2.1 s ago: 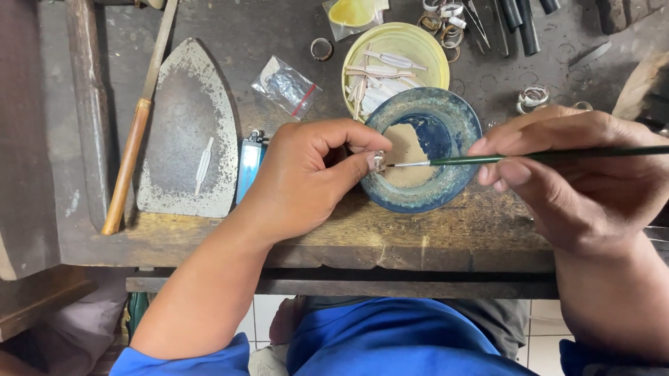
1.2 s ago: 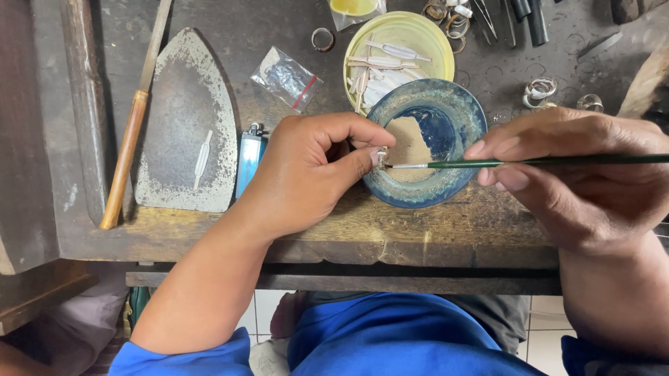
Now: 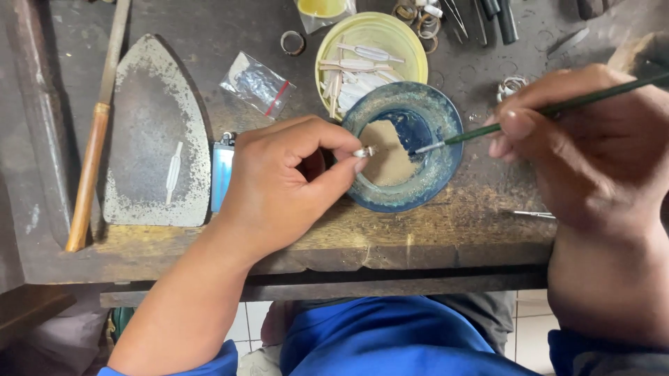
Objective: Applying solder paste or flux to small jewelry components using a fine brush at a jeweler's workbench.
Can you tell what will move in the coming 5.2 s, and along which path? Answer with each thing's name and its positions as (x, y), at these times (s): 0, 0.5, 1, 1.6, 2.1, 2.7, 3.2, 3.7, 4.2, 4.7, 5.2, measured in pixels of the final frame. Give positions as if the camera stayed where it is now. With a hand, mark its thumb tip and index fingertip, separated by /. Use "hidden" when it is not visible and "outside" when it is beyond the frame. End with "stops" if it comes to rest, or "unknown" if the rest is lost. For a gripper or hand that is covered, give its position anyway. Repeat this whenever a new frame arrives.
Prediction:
thin green paintbrush: (544, 113) (532, 110) (532, 80) (528, 78) (528, 78) (552, 138) (521, 169) (523, 175) (543, 148) (523, 91) (533, 113)
left hand: (359, 157)/(356, 162) (356, 152)/(355, 149) (358, 153)/(358, 154) (361, 152)/(357, 154) (361, 151)/(357, 154) (367, 155)/(359, 161) (372, 158)/(365, 158) (372, 156)/(364, 155) (370, 154)/(364, 158) (360, 149)/(364, 146) (363, 151)/(364, 147)
right hand: (498, 116)/(499, 115) (493, 114)/(493, 117) (475, 86)/(476, 91) (467, 81)/(469, 89) (467, 82)/(470, 90) (510, 142)/(509, 137) (476, 156)/(484, 148) (482, 162)/(488, 151) (498, 146)/(497, 130) (470, 89)/(470, 93) (498, 119)/(496, 106)

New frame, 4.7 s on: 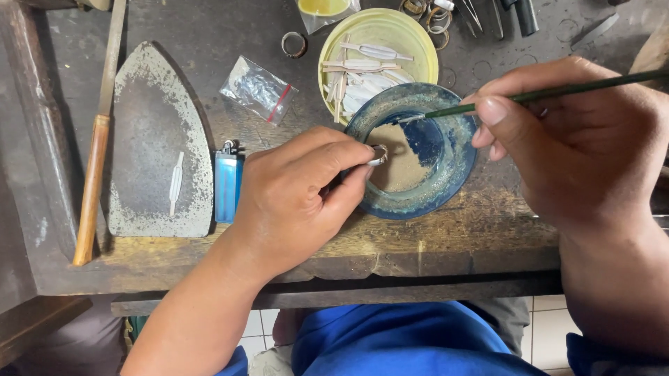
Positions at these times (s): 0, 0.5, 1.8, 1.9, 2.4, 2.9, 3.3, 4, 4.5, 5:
thin green paintbrush: (544, 94) (556, 121) (548, 180) (550, 181) (549, 183) (582, 142) (577, 161) (559, 189) stops
silver ring with setting: (377, 156) (378, 157) (377, 161) (377, 159) (378, 160) (373, 164) (373, 174) stops
left hand: (364, 159)/(369, 157) (368, 162)/(368, 158) (367, 164)/(368, 161) (367, 164)/(368, 160) (369, 164)/(369, 160) (365, 167)/(366, 166) (366, 169)/(369, 176) (365, 168)/(367, 174) (364, 167)/(367, 173) (367, 169)/(374, 161)
right hand: (483, 92)/(484, 96) (516, 129)/(513, 112) (501, 175)/(504, 157) (501, 173)/(500, 157) (500, 175)/(504, 161) (555, 151)/(546, 128) (548, 167)/(540, 149) (512, 183)/(517, 169) (519, 184)/(519, 168) (521, 192)/(511, 183)

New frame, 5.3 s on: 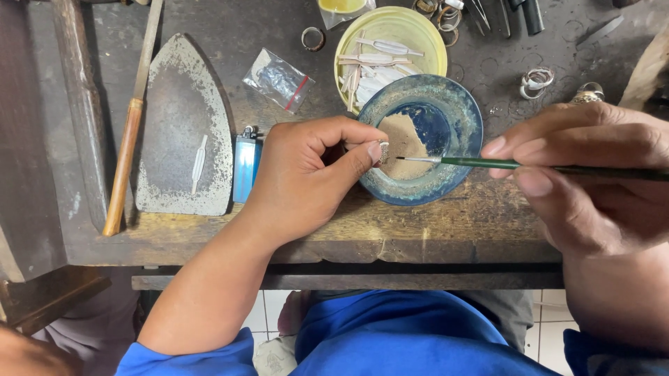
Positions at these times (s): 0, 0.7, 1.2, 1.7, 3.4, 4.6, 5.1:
thin green paintbrush: (559, 169) (566, 86) (563, 86) (556, 155) (566, 160) (612, 358) (612, 317)
silver ring with setting: (382, 153) (381, 152) (381, 151) (381, 148) (401, 230) (516, 323) (533, 293)
left hand: (379, 147)/(386, 145) (375, 149)/(380, 154) (374, 148)/(379, 153) (374, 143)/(381, 151) (398, 222)/(398, 232) (496, 323)/(499, 311) (514, 297)/(514, 282)
right hand: (530, 171)/(529, 149) (502, 82)/(502, 91) (501, 82)/(501, 90) (514, 153)/(516, 142) (548, 137)/(526, 153) (546, 336)/(559, 322) (545, 285)/(551, 283)

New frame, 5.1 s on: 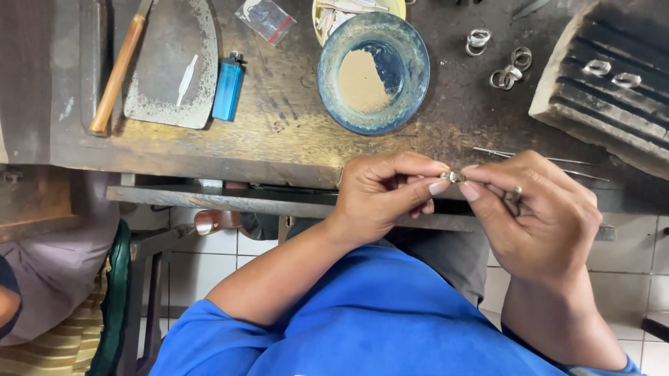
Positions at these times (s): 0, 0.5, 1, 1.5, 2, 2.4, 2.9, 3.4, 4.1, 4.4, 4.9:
thin green paintbrush: (512, 195) outside outside outside outside outside (481, 100) (494, 112) (528, 82) (521, 70) (544, 52)
silver ring with setting: (453, 176) outside (666, 89) (658, 94) stops
flat tapered silver ring blank: (187, 79) (187, 79) (187, 79) (187, 79) (187, 79) (187, 79) (187, 79) (187, 78) (420, 88) (436, 94) (436, 83)
left hand: (441, 189)/(441, 174) (438, 182)/(437, 175) (437, 180)/(446, 174) (441, 176)/(449, 170) (439, 183)/(449, 176) (453, 176)/(455, 172) (343, 123)/(325, 167) (184, 92)/(177, 71) (397, 75)/(411, 71) (436, 80)/(447, 79) (423, 84)/(430, 40)
right hand: (465, 175)/(469, 173) outside outside outside outside outside (480, 47)/(465, 36) (473, 79)/(470, 53) (467, 72)/(453, 73) (458, 74)/(460, 97) (464, 81)/(470, 60)

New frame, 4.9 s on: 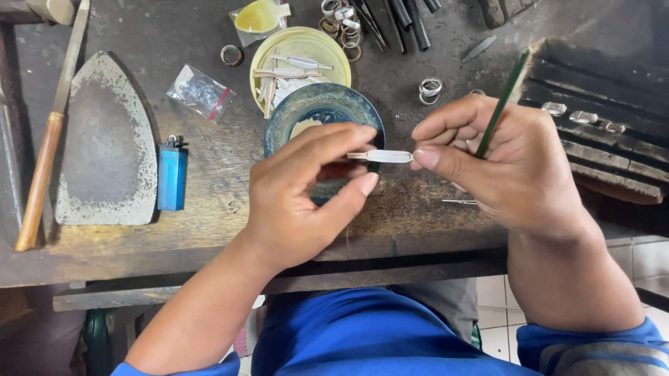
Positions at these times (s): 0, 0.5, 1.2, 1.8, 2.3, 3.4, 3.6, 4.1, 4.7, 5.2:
thin green paintbrush: (491, 125) (482, 128) (461, 144) (452, 142) (458, 138) (491, 136) (495, 129) (497, 118) (499, 122) (503, 120)
flat tapered silver ring blank: (387, 156) (388, 155) (405, 189) (406, 190) (409, 188) (404, 173) (407, 169) (404, 159) (403, 157) (401, 154)
left hand: (371, 174)/(369, 134) (360, 162)/(379, 165) (407, 219)/(412, 208) (405, 225)/(413, 206) (406, 223)/(413, 203) (390, 185)/(394, 174) (392, 191)/(392, 176) (379, 182)/(385, 179) (376, 183)/(382, 192) (370, 174)/(377, 183)
right hand: (415, 156)/(417, 134) (421, 142)/(418, 126) (404, 155)/(401, 133) (405, 154)/(400, 138) (406, 150)/(404, 133) (419, 145)/(421, 124) (422, 136)/(426, 120) (430, 124)/(430, 112) stops

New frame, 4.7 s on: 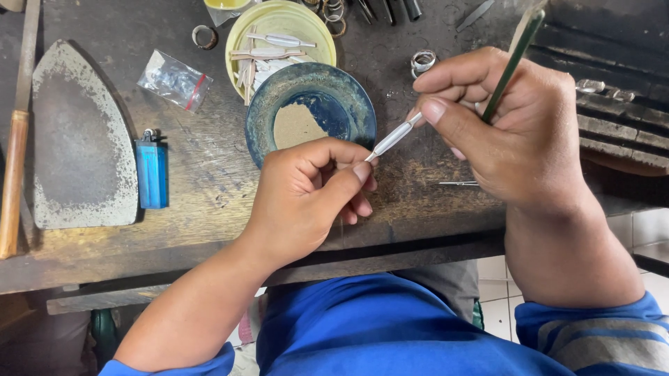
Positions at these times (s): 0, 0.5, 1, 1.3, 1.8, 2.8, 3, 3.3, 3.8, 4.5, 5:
thin green paintbrush: (499, 92) (503, 90) (505, 90) (502, 90) (489, 90) (487, 94) (502, 94) (511, 97) (487, 93) (485, 97) (494, 99)
flat tapered silver ring blank: (393, 137) (390, 134) (390, 134) (390, 134) (390, 134) (390, 134) (391, 132) (391, 132) (391, 133) (391, 133) (379, 120)
left hand: (367, 166)/(374, 176) (360, 156)/(368, 166) (358, 153)/(370, 163) (359, 155)/(368, 165) (362, 159)/(369, 169) (359, 160)/(372, 166) (359, 156)/(373, 163) (357, 154)/(373, 160) (364, 162)/(375, 165) (360, 161)/(377, 164) (340, 136)/(362, 140)

